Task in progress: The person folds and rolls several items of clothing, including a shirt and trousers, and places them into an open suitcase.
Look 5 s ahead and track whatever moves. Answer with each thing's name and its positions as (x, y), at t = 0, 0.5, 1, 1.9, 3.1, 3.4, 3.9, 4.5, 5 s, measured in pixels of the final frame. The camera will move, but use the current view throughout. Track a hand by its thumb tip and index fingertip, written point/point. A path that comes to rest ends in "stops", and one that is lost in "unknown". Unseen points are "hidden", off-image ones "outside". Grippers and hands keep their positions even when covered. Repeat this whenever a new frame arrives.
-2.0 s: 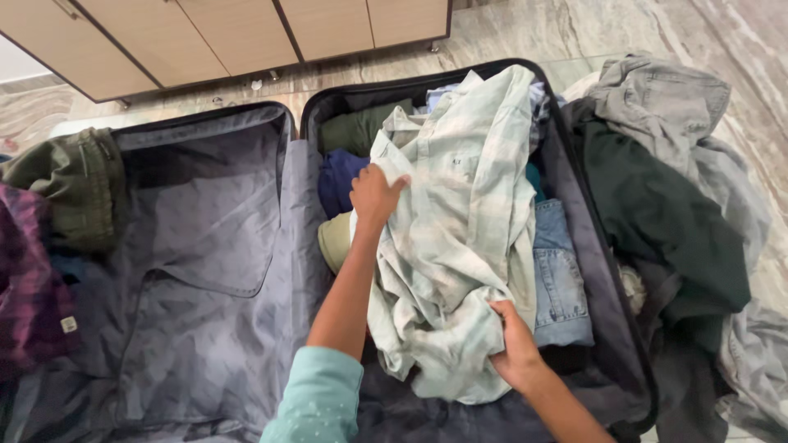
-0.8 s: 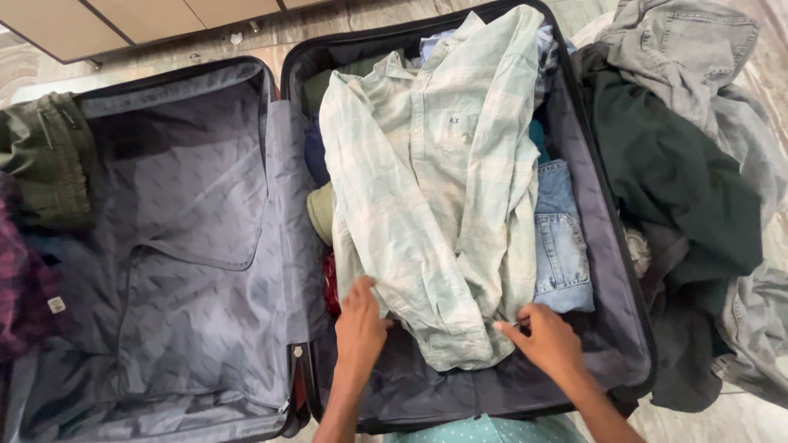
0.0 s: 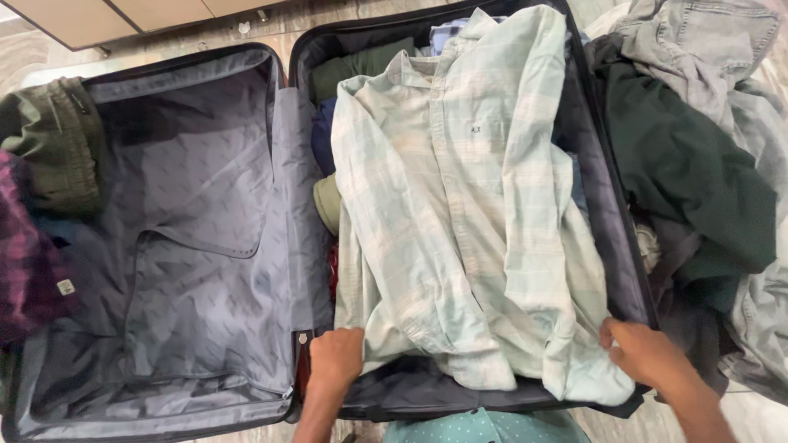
left hand: (353, 344)/(355, 342) (410, 319)/(389, 292) (403, 241)/(398, 244) (385, 153)/(375, 145) (396, 191)/(369, 172) (356, 181)/(331, 182) (338, 144)/(325, 146) (356, 126)/(346, 128) (357, 122)/(334, 105)
right hand: (610, 351)/(603, 337) (469, 303)/(483, 274) (454, 320)/(455, 302) (431, 287)/(451, 246) (423, 373)/(421, 364) (424, 331)/(425, 324) (449, 251)/(463, 249) (456, 306)/(462, 287) (373, 392)/(378, 361)

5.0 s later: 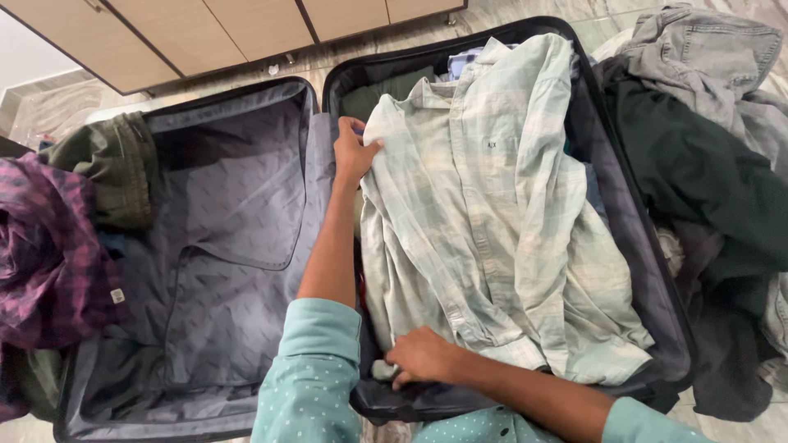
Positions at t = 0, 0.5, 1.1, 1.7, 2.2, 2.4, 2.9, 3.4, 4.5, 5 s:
pale green plaid shirt: (478, 219) (498, 219) (519, 212) (494, 208) (477, 215) (475, 216) (479, 210) stops
left hand: (379, 141)/(359, 126) (452, 104)/(448, 93) (535, 117)/(528, 105) (536, 130)/(536, 87) (449, 124)/(438, 108) (438, 140)/(423, 122) (495, 205)/(486, 174) (491, 199)/(483, 165) (497, 286)/(482, 277) (495, 311)/(485, 289)
right hand: (394, 395)/(398, 366) (489, 341)/(516, 344) (580, 276)/(602, 264) (545, 318)/(553, 307) (514, 339)/(511, 291) (492, 367)/(476, 318) (510, 355)/(516, 336) (465, 349)/(460, 317) (510, 337)/(519, 313) (511, 350)/(513, 318)

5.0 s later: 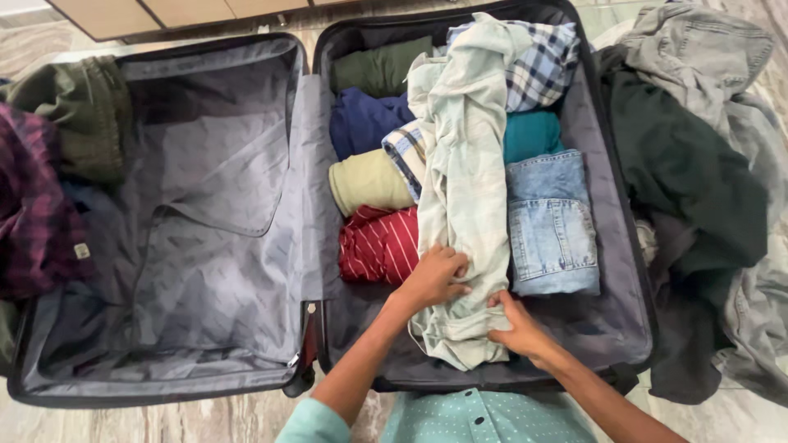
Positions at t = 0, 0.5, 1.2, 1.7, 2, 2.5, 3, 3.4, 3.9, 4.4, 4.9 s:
pale green plaid shirt: (464, 191) (463, 185) (466, 180) (462, 174) (465, 173) (466, 178) (466, 180) (468, 177) (466, 181) (467, 175) (468, 173)
left hand: (472, 295)/(464, 272) (457, 336)/(478, 303) (480, 329)/(472, 269) (463, 281)/(455, 239) (451, 283)/(453, 261) (463, 274)/(456, 257) (453, 264)/(456, 251) (452, 299)/(462, 261) (455, 279)/(456, 249) (461, 247)/(457, 222) (448, 254)/(457, 216)
right hand: (484, 334)/(489, 303) (501, 312)/(496, 291) (479, 250)/(484, 250) (474, 301)/(476, 250) (487, 281)/(486, 261) (487, 261)/(492, 264) (477, 324)/(459, 270) (480, 299)/(472, 258) (488, 279)/(470, 248) (478, 235)/(475, 215) (483, 286)/(479, 219)

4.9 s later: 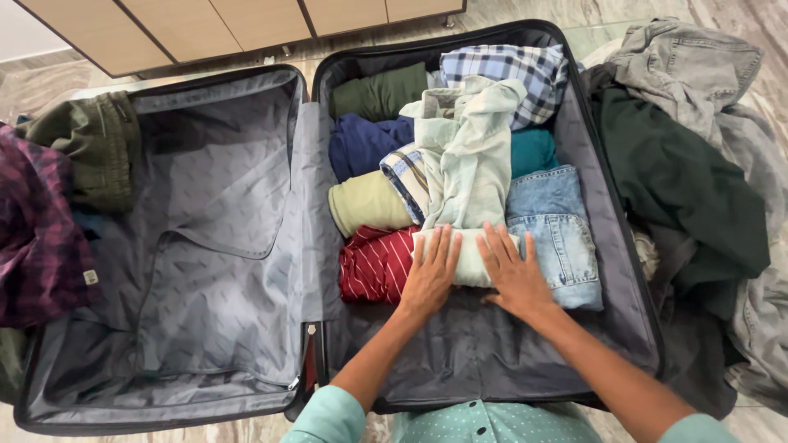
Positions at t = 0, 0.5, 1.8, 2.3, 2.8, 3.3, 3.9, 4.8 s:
pale green plaid shirt: (465, 191) (466, 192) (469, 241) (469, 244) (468, 246) (466, 250) (472, 257) (453, 239)
left hand: (448, 271)/(456, 233) (447, 281)/(460, 235) (464, 332)/(457, 251) (446, 315)/(458, 260) (441, 307)/(455, 263) (435, 296)/(447, 262) (460, 313)/(455, 237) (449, 264)/(425, 258)
right hand: (485, 302)/(478, 236) (495, 276)/(478, 244) (467, 335)/(471, 265) (483, 331)/(473, 260) (492, 317)/(478, 264) (486, 326)/(470, 260) (474, 282)/(468, 228) (467, 282)/(476, 223)

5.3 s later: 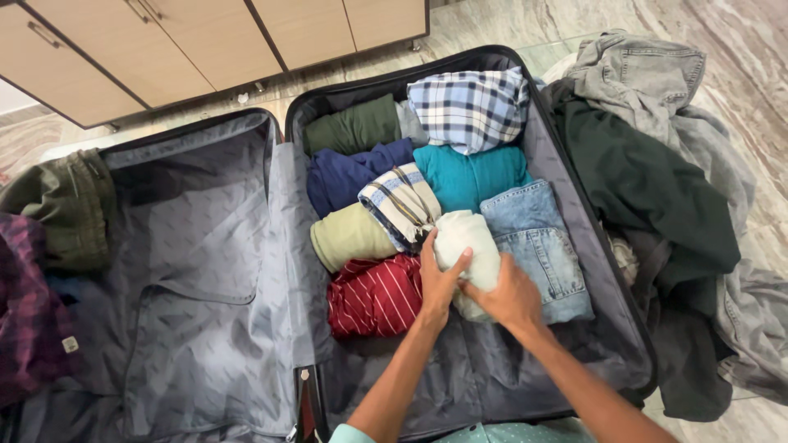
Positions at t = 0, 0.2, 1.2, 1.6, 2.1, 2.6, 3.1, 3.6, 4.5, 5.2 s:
pale green plaid shirt: (468, 258) (472, 254) (481, 270) (480, 277) (502, 286) stops
dark green trousers: (646, 194) (646, 194) (646, 194) (646, 194) (646, 194) (657, 181) (666, 204) (633, 227) (422, 238) (426, 243)
left hand: (470, 252)/(436, 230) (464, 255)/(441, 229) (473, 274)/(468, 244) (472, 278)/(466, 250) (518, 249)/(511, 228) (545, 181)/(543, 179) (562, 160)/(577, 177) (582, 207)/(564, 211) (279, 163)/(273, 175) (270, 174)/(275, 180)
right hand: (462, 284)/(498, 261) (459, 294)/(503, 261) (578, 241)/(585, 239) (645, 183)/(660, 172) (616, 183)/(640, 152) (649, 138)/(655, 142) (561, 211)/(551, 224) (663, 181)/(676, 180) (577, 102)/(596, 75) (595, 173)/(595, 167)

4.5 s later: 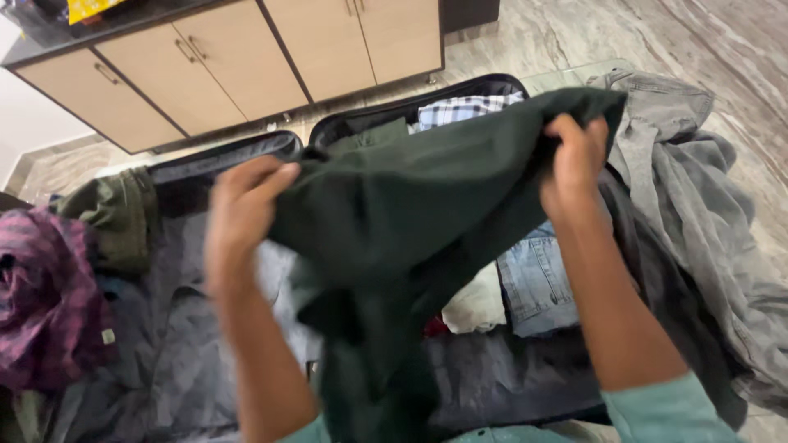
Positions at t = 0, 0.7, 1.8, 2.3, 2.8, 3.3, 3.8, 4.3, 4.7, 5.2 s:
dark green trousers: (406, 228) (421, 238) (386, 174) (398, 242) (467, 250) (479, 276) (473, 251) (442, 239) (407, 271) (398, 273)
left hand: (292, 170)/(287, 181) (286, 184)/(290, 190) (188, 114)/(187, 99) (362, 209)/(337, 194) (378, 301)/(397, 297) (426, 287)/(386, 260) (343, 205)/(339, 201) (376, 182)/(361, 170) (391, 224)/(390, 217) (379, 261)/(393, 233)
right hand: (552, 117)/(567, 95) (585, 186)/(585, 180) (564, 87)/(557, 72) (524, 214)/(522, 205) (597, 191)/(601, 178) (621, 210)/(637, 200) (645, 205)/(669, 175) (575, 212)/(593, 173) (480, 262)/(478, 230) (423, 250)/(423, 231)

